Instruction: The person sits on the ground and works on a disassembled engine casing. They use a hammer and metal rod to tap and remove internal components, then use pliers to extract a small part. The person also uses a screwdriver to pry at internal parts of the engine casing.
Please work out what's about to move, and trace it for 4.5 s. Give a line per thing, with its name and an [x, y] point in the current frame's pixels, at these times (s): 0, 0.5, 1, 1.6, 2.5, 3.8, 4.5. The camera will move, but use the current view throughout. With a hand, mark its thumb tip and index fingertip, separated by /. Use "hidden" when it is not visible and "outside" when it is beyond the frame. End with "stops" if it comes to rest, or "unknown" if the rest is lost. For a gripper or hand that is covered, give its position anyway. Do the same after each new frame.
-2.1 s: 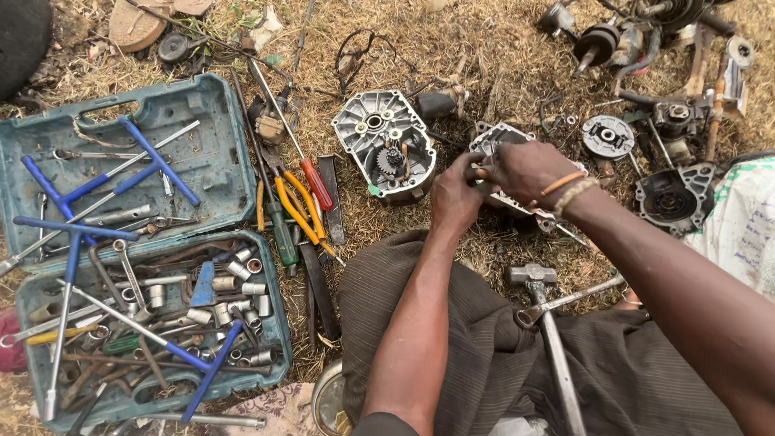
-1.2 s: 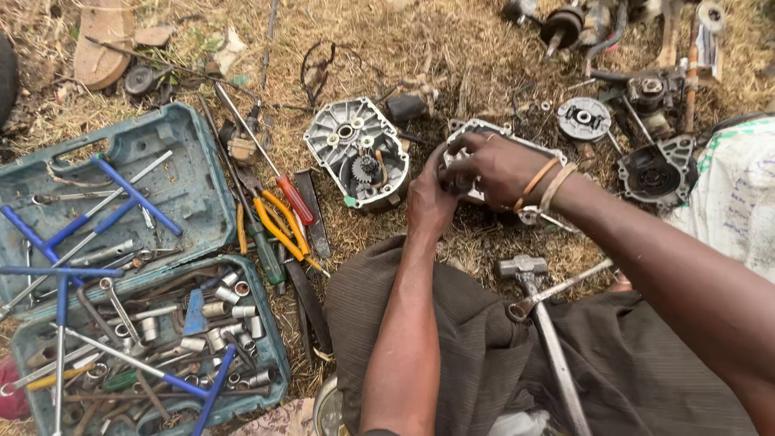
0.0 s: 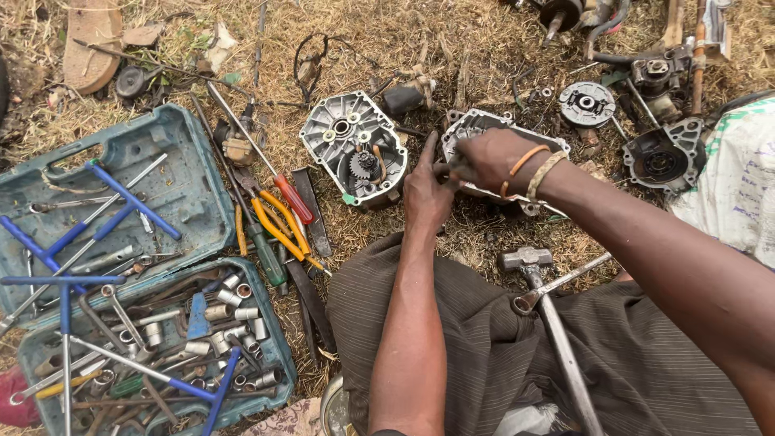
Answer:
steel socket: [446, 170] [442, 170] [444, 172] [446, 173] [499, 204] [534, 227] [563, 226]
left hand: [457, 172]/[429, 126] [454, 175]/[424, 131] [458, 185]/[427, 138] [458, 184]/[432, 136] [502, 202]/[504, 184] [487, 203]/[480, 196] [488, 210]/[479, 205]
right hand: [444, 177]/[466, 171] [429, 190]/[425, 135] [459, 181]/[428, 165] [455, 192]/[463, 174] [493, 214]/[500, 179] [526, 229]/[530, 232] [547, 212]/[564, 195]

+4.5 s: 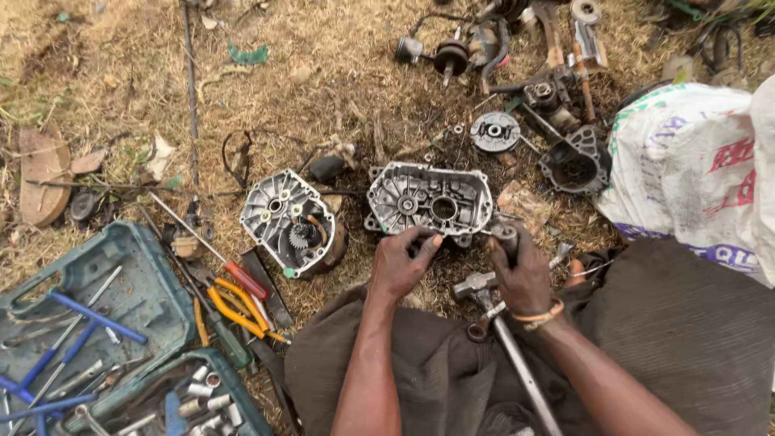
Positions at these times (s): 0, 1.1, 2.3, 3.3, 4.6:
steel socket: [509, 240] [479, 270] [497, 258] [422, 270] [374, 244]
left hand: [439, 240]/[434, 236] [460, 257]/[457, 259] [428, 223]/[436, 224] [426, 237]/[435, 256] [360, 215]/[378, 229]
right hand: [490, 231]/[503, 210] [477, 283]/[482, 287] [482, 266]/[492, 249] [484, 271]/[483, 266] [469, 261]/[468, 255]

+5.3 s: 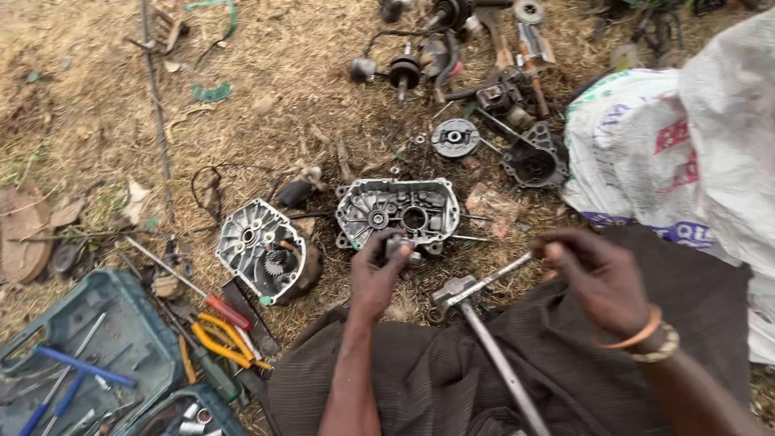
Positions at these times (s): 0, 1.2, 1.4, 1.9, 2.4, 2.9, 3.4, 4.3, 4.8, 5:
steel socket: [398, 249] [412, 168] [414, 170] [420, 173] [424, 169] [423, 174] [423, 179] [411, 179] [421, 177] [422, 175]
long ring spanner: [494, 277] [494, 277] [494, 277] [494, 277] [494, 277] [494, 277] [494, 277] [493, 278] [422, 220] [437, 208]
left hand: [406, 251]/[404, 238] [414, 176]/[403, 158] [413, 183]/[406, 164] [420, 189]/[411, 158] [426, 187]/[410, 169] [418, 197]/[413, 159] [416, 200]/[413, 164] [420, 190]/[409, 165] [430, 188]/[416, 161] [432, 186]/[417, 160]
right hand: [552, 256]/[540, 241] [410, 155]/[430, 157] [414, 158]/[433, 157] [418, 168]/[427, 163] [414, 185]/[428, 165] [415, 186]/[416, 165] [418, 191]/[431, 188] [514, 300]/[498, 285] [463, 215]/[442, 233] [469, 214]/[462, 213]

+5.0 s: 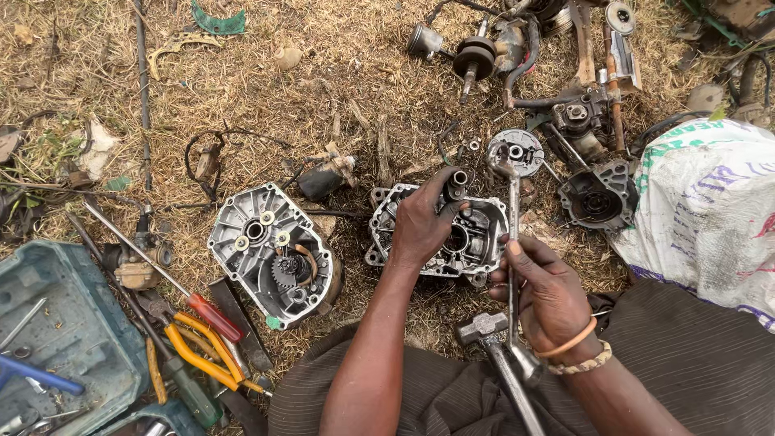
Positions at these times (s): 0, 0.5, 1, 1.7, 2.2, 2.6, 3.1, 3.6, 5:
long ring spanner: [513, 260] [459, 296] [480, 292] [554, 260] [492, 288] [474, 288] [534, 256] [545, 204] [523, 138]
left hand: [469, 201]/[458, 168] [468, 204]/[457, 170] [471, 201]/[461, 168] [472, 204]/[458, 170] [473, 206]/[460, 171] [471, 204]/[457, 169] [436, 198]/[399, 166] [390, 210]/[369, 194] [509, 250]/[501, 255]
right hand: [516, 250]/[506, 245] [470, 254]/[463, 258] [476, 253]/[467, 257] [601, 275]/[564, 270] [506, 309]/[495, 273] [482, 305]/[460, 288] [540, 296]/[541, 262] [591, 245]/[577, 208] [532, 107]/[549, 122]

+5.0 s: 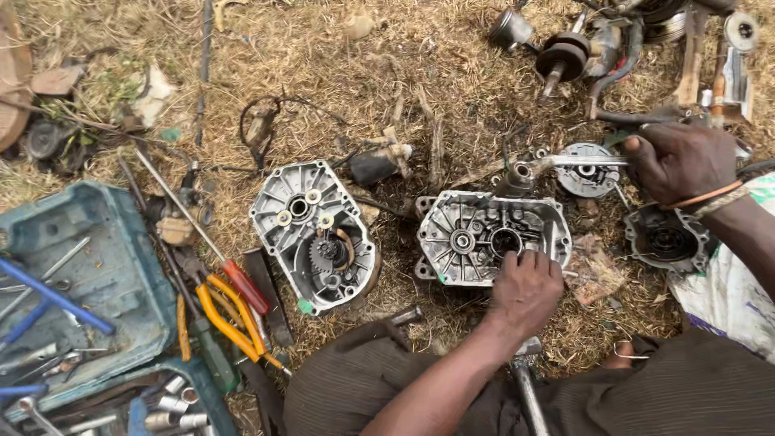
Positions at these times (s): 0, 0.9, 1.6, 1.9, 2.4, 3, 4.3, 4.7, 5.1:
open aluminium crankcase half with studs: [494, 240] [474, 257] [482, 233] [484, 236] [485, 233] [489, 236] [485, 244] [491, 241] [495, 244]
long ring spanner: [605, 161] [513, 110] [564, 293] [635, 186] [503, 304] [463, 81] [595, 367] stops
left hand: [548, 270]/[537, 272] [521, 306]/[503, 312] [526, 284]/[511, 286] [535, 279]/[517, 285] [548, 281]/[539, 278] [535, 281]/[517, 289] [504, 291]/[502, 285] [523, 289]/[518, 288] [522, 295]/[520, 294]
right hand: [616, 125]/[629, 143] [490, 18]/outside [559, 385]/[573, 348] [738, 188]/[704, 184] [465, 278]/[480, 268] [450, 76]/[455, 82] [463, 205]/[532, 217] [487, 237]/[460, 215] [478, 232]/[495, 186]

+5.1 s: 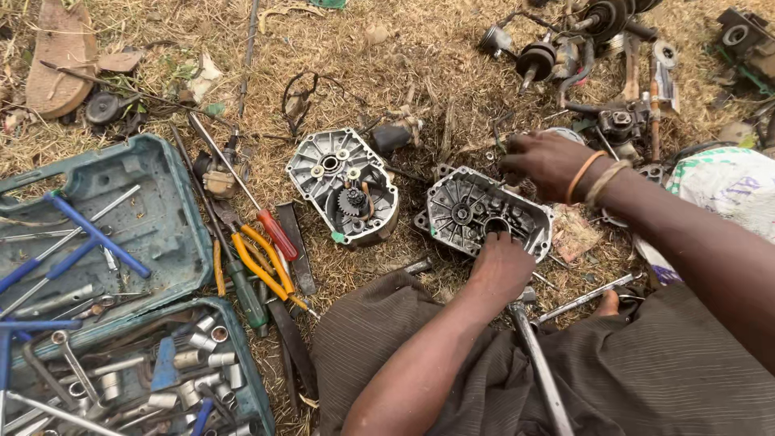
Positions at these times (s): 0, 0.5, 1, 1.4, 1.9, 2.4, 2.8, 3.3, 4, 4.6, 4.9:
dark striped rag: hidden hidden hidden hidden hidden outside outside [237, 293] stops
left hand: [512, 269]/[510, 269] [523, 274]/[515, 265] [483, 224]/[474, 225] [450, 159]/[442, 150] [265, 260]/[238, 248] outside outside [482, 172]/[469, 143] [458, 168]/[449, 149] [413, 160]/[409, 146] [420, 161]/[414, 145]
right hand: [477, 187]/[488, 153] [494, 188]/[520, 169] [495, 179]/[506, 166] [487, 180]/[504, 162] [495, 180]/[496, 152] unknown

